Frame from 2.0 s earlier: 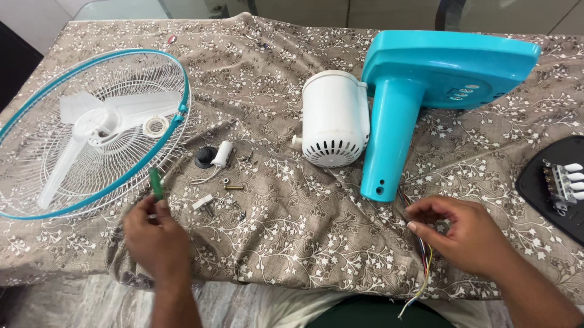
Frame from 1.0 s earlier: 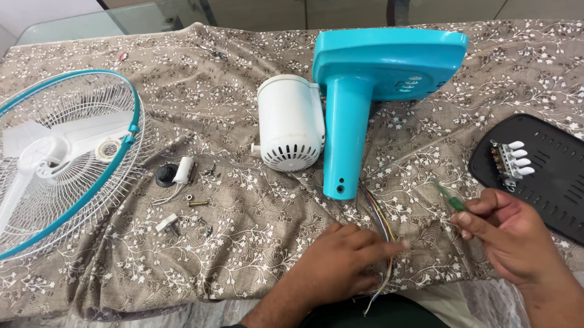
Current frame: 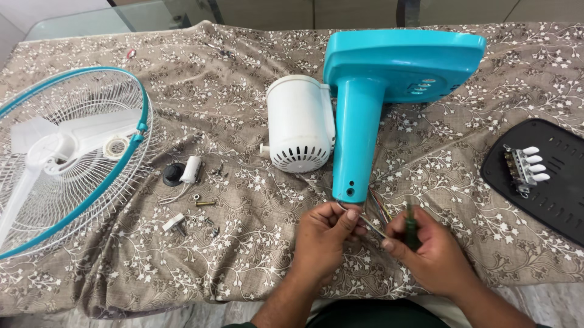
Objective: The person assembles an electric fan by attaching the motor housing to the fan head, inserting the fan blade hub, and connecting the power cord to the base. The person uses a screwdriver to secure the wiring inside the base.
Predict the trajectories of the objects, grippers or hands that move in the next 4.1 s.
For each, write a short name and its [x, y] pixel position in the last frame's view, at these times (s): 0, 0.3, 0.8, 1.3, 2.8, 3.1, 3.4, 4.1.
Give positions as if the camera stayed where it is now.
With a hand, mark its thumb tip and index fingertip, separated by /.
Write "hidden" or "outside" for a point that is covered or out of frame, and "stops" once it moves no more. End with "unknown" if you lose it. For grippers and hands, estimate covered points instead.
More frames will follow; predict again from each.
green screwdriver: [411, 223] [391, 222] [387, 227] [388, 226] [430, 192] [451, 175] [458, 181] [436, 212]
turquoise fan base with neck: [377, 89] [377, 89] [377, 89] [377, 89] [382, 54] [383, 49] [387, 54] [411, 30]
multicolored wire bundle: [372, 224] [374, 218] [371, 217] [371, 220] [415, 183] [428, 182] [444, 182] [426, 203]
left hand: [355, 212]/[359, 214] [376, 226]/[377, 222] [365, 216]/[367, 216] [361, 213]/[364, 211] [374, 88]/[388, 124] [384, 77]/[409, 114] [405, 92]/[421, 102] [426, 116]/[402, 82]
right hand: [387, 242]/[397, 233] [379, 230]/[379, 228] [378, 235]/[373, 233] [379, 234]/[376, 233] [422, 198]/[413, 196] [438, 181]/[439, 170] [447, 179]/[446, 176] [429, 215]/[427, 210]

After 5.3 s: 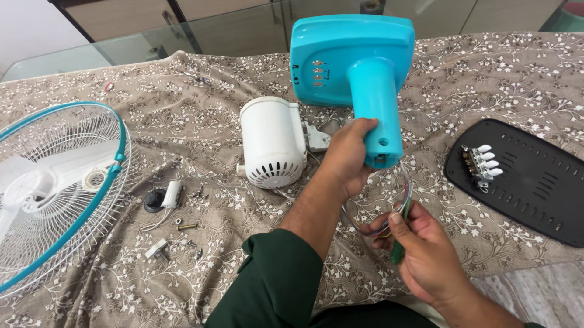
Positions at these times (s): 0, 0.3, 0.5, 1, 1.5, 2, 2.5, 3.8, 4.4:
green screwdriver: [402, 223] [415, 211] [425, 204] [438, 185] [415, 179] [408, 187] stops
turquoise fan base with neck: [363, 77] [364, 72] [363, 66] [361, 63] [355, 63] [368, 67] [360, 64] [366, 72] [366, 75]
multicolored wire bundle: [392, 217] [403, 202] [410, 192] [414, 177] [400, 170] [389, 178] [389, 185] [383, 182] [382, 185]
left hand: [371, 119]/[379, 122] [372, 114]/[387, 117] [366, 98]/[385, 108] [373, 85]/[391, 91] [374, 88]/[386, 89] [387, 104]/[394, 104] [376, 93]/[387, 101] [380, 118]/[384, 125] [381, 126]/[383, 131]
right hand: [395, 213]/[386, 214] [405, 201]/[401, 202] [415, 190]/[413, 193] [429, 163]/[427, 169] [413, 153]/[410, 163] [403, 157]/[400, 166] [404, 169]/[401, 181] [405, 161]/[404, 175] [401, 162]/[400, 173]

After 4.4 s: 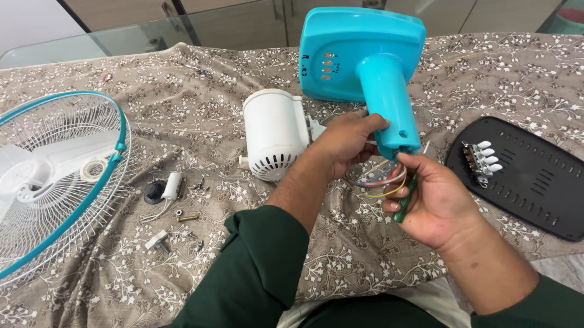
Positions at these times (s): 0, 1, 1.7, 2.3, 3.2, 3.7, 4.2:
green screwdriver: [411, 185] [397, 186] [417, 180] [433, 160] [426, 185] [420, 181] [433, 178]
turquoise fan base with neck: [372, 71] [372, 70] [367, 71] [366, 71] [367, 74] [372, 66] [426, 77]
multicolored wire bundle: [386, 179] [370, 189] [372, 188] [384, 179] [382, 187] [373, 181] [378, 184]
left hand: [386, 121]/[388, 127] [359, 111]/[370, 126] [378, 110]/[377, 122] [374, 112]/[375, 128] [385, 122]/[380, 121] [393, 144]/[374, 127] [412, 163]/[398, 130]
right hand: [405, 157]/[404, 168] [382, 163]/[381, 173] [397, 169]/[395, 161] [405, 150]/[407, 144] [400, 175]/[393, 169] [390, 181]/[389, 169] [404, 173]/[414, 167]

